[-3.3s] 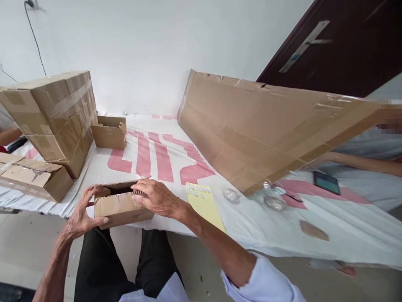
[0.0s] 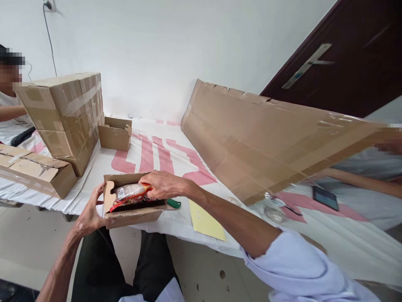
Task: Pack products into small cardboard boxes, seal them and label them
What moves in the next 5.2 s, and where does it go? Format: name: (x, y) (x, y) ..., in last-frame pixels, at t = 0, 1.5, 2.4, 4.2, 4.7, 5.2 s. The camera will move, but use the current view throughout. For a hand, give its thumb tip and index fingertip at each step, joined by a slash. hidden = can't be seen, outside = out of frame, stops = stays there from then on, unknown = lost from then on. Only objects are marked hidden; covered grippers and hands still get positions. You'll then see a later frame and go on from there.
small cardboard box: (133, 204) (132, 185) (132, 185) (133, 185) (129, 174) (122, 162)
red snack packet: (131, 195) (133, 145) (132, 148) (108, 153) (116, 144) hidden
left hand: (114, 218)/(106, 182) (122, 150)/(118, 147) (121, 151)/(117, 149) (100, 150)/(100, 152) (109, 140)/(108, 141) (99, 157)/(95, 154)
right hand: (150, 195)/(148, 194) (143, 144)/(141, 145) (142, 146)/(143, 147) (142, 172)/(143, 172) (142, 164)/(140, 167) unknown

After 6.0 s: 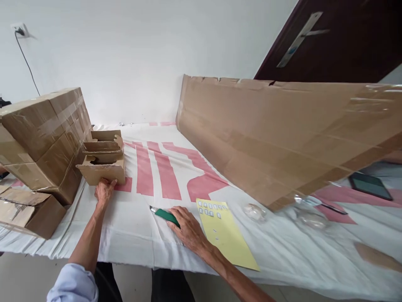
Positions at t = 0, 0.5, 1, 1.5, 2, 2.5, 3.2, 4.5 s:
small cardboard box: (103, 169) (107, 156) (109, 146) (111, 138) (109, 145) stops
green utility knife: (166, 216) (167, 216) (167, 211) (168, 215) (167, 221) (167, 217) (166, 217) (179, 237)
small taped cardboard box: (30, 212) (30, 212) (30, 212) (30, 212) (30, 212) (33, 207) (68, 222) (131, 227)
small open cardboard box: (105, 142) (110, 133) (110, 126) (111, 121) (106, 126) stops
left hand: (115, 180)/(109, 183) (116, 165)/(112, 169) unknown
right hand: (171, 220)/(166, 213) (172, 219)/(169, 213) (172, 217)/(170, 210) (174, 219)/(169, 213) (171, 226)/(169, 219) (170, 221)/(168, 216) (170, 221)/(168, 216) (156, 246)/(153, 203)

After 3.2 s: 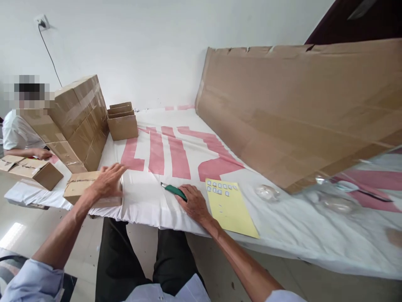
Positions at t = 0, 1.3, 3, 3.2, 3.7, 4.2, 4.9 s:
green utility knife: (174, 190) (183, 201) stops
small taped cardboard box: (93, 190) (142, 197) (153, 192) (152, 191) (144, 192) stops
small white label sticker: hidden hidden (120, 208) (120, 208) (132, 205) (132, 204) (173, 172)
left hand: (120, 194)/(130, 169) (88, 198)/(84, 191) (136, 222)/(124, 184) (139, 220)/(126, 183) (145, 218)/(131, 181) (145, 218)/(131, 181) (125, 211)/(113, 182)
right hand: (178, 194)/(176, 190) (162, 205)/(162, 177) (180, 190)/(178, 175) (165, 184)/(161, 173) (139, 205)/(140, 203) (137, 200)/(142, 205) (180, 170)/(185, 177)

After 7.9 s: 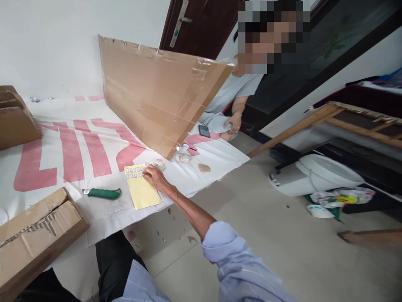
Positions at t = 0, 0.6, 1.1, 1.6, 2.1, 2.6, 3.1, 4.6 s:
green utility knife: (103, 194) (103, 194) (108, 200) (102, 185) (38, 241) (26, 249) (73, 208) hidden
small taped cardboard box: hidden (36, 266) (35, 272) (33, 275) (32, 278) (32, 281) (21, 282) (9, 287)
right hand: (144, 175)/(143, 177) (130, 181)/(127, 181) (108, 204)/(109, 201) (106, 189)/(106, 191) (34, 245)/(47, 243) (22, 251)/(48, 237) (65, 208)/(84, 202) (28, 273)/(24, 277)

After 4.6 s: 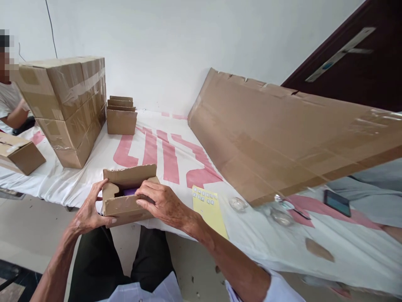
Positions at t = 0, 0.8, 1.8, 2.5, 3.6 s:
small taped cardboard box: (129, 198) (130, 202) (135, 203) (138, 203) (137, 199)
purple tissue pack: (129, 192) (129, 192) (132, 201) (149, 178) (129, 137)
left hand: (115, 216)/(109, 180) (113, 216)/(108, 180) (112, 220)/(108, 181) (115, 216)/(111, 182) (121, 145)/(121, 137)
right hand: (138, 199)/(136, 199) (141, 206)/(145, 210) (145, 195)/(147, 200) (155, 161)/(155, 167) (142, 133)/(136, 134)

